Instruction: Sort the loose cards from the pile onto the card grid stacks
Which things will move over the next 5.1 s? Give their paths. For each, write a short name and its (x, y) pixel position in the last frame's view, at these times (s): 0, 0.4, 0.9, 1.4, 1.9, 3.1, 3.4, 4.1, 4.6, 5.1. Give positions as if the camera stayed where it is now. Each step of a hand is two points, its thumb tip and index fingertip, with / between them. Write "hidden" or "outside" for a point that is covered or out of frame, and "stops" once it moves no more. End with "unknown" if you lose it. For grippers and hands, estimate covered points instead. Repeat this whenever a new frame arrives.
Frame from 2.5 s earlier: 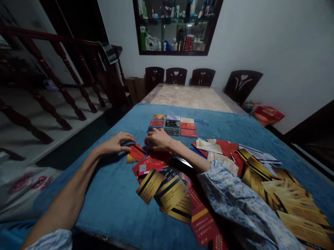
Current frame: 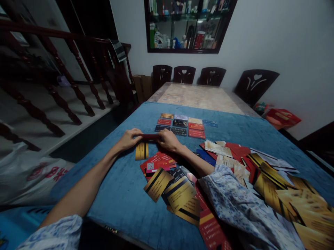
red card with black stripe: (150, 138) (149, 134) (150, 133) (148, 135) (149, 136) (148, 134) (150, 134) (162, 130) (182, 129) (195, 129)
left hand: (142, 137)/(145, 137) (144, 137)/(147, 137) (145, 135)/(147, 133) (143, 134)/(145, 133) (140, 137)/(143, 137) (144, 138)/(147, 130) (144, 137)/(147, 127) (154, 135)/(158, 125) (173, 135)/(177, 126) (185, 135)/(188, 129)
right hand: (158, 139)/(157, 141) (156, 134)/(154, 133) (154, 132)/(152, 131) (155, 136)/(153, 135) (155, 134)/(153, 134) (157, 139)/(151, 129) (157, 137)/(152, 128) (167, 133)/(165, 125) (186, 136)/(185, 128) (197, 136)/(197, 131)

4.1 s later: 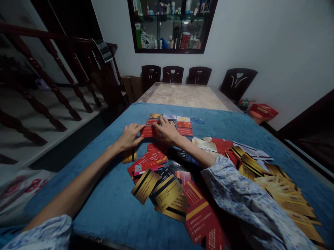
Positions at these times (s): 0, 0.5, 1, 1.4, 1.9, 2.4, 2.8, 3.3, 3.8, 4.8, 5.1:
red card with black stripe: (148, 131) (168, 129) (180, 129) (185, 129) (186, 130) (185, 131) stops
gold card with black stripe: (129, 156) (129, 156) (129, 156) (129, 156) (129, 156) (129, 156) (129, 156) (129, 156) (129, 154) (135, 144) (133, 146)
left hand: (143, 137)/(146, 127) (161, 136)/(165, 127) (174, 135)/(176, 128) (179, 135)/(179, 130) (180, 135)/(179, 131) (177, 134)/(179, 128) (154, 132)/(156, 130) (134, 141)/(133, 143) (134, 150)/(120, 153) (137, 149)/(137, 145) (131, 152)/(133, 146)
right hand: (155, 134)/(152, 126) (175, 136)/(173, 128) (185, 135)/(185, 130) (189, 135)/(188, 129) (189, 136)/(189, 130) (188, 136)/(188, 131) (188, 131)/(189, 126) (181, 127)/(180, 129) (149, 142)/(145, 139) (142, 148)/(139, 143) (141, 149)/(140, 144)

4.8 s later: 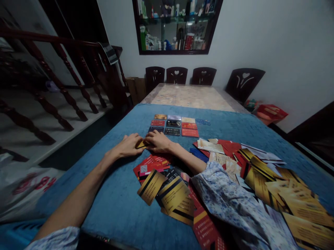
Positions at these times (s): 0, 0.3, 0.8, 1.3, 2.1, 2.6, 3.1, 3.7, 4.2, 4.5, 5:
gold card with black stripe: (140, 144) (139, 146) (139, 141) (139, 140) (141, 139) (140, 140) (142, 138) (149, 124) (157, 115) stops
left hand: (142, 149)/(142, 145) (136, 152)/(138, 146) (135, 144)/(136, 145) (135, 140)/(139, 137) (137, 145)/(140, 137) (137, 148)/(139, 138) (137, 144)/(140, 136) (145, 129)/(148, 123) (154, 120)/(155, 116) (155, 119)/(156, 116) (155, 120)/(157, 119)
right hand: (146, 148)/(144, 143) (146, 149)/(145, 145) (146, 141)/(144, 140) (149, 139)/(143, 134) (148, 145)/(145, 135) (148, 146)/(147, 136) (147, 144)/(148, 135) (155, 130)/(156, 124) (163, 120)/(163, 118) stops

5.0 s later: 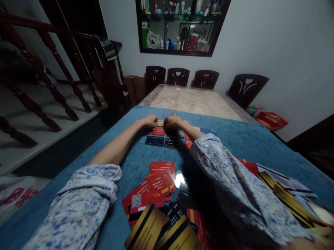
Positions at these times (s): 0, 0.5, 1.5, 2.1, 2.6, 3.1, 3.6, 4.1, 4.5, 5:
gold card with black stripe: (146, 228) (146, 228) (146, 228) (146, 228) (146, 228) (145, 217) (144, 195) (148, 179) stops
black card with brown stripe: hidden hidden hidden hidden hidden hidden (149, 247) (148, 222) (149, 219) (147, 219)
left hand: (154, 127)/(156, 125) (154, 127)/(156, 126) (144, 135)/(149, 131) (144, 161)/(147, 162) (150, 195)/(151, 172) (149, 198)/(153, 168) (146, 177)/(147, 168) (150, 178)/(148, 169) (148, 184)/(151, 167) (145, 183)/(150, 172)

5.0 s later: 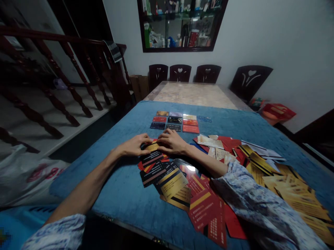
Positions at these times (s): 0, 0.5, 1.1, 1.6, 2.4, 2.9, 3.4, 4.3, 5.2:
gold card with black stripe: (152, 147) (153, 145) (152, 137) (153, 130) (148, 133) (149, 134) (149, 133) (153, 124) (159, 112)
black card with brown stripe: (151, 158) (151, 156) (141, 165) stops
left hand: (150, 152)/(154, 146) (147, 145)/(150, 147) (146, 138)/(151, 138) (147, 137)/(151, 137) (146, 135)/(149, 132) (144, 137)/(148, 131) (144, 138)/(148, 129) (148, 131)/(152, 122) (153, 119)/(157, 113)
right hand: (156, 150)/(157, 144) (157, 149)/(156, 143) (157, 141)/(157, 138) (157, 131)/(155, 132) (149, 133)/(150, 133) (157, 135)/(152, 129) (157, 136)/(152, 128) (158, 132)/(159, 123) (165, 118)/(165, 113)

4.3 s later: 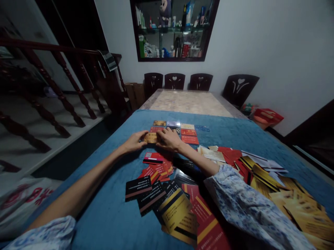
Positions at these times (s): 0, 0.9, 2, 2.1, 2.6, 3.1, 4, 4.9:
gold card with black stripe: (151, 138) (157, 123) (159, 121) stops
left hand: (146, 144)/(150, 134) (151, 129)/(155, 124) (152, 126)/(155, 125) (152, 126)/(155, 126) (152, 126)/(155, 126) (152, 127)/(153, 121) (146, 144)/(150, 139) (148, 159)/(151, 155)
right hand: (157, 145)/(157, 134) (163, 128)/(163, 124) (163, 126)/(164, 124) (164, 126)/(164, 124) (164, 126)/(164, 124) (164, 124)/(165, 121) (165, 141)/(162, 138) (155, 167)/(155, 158)

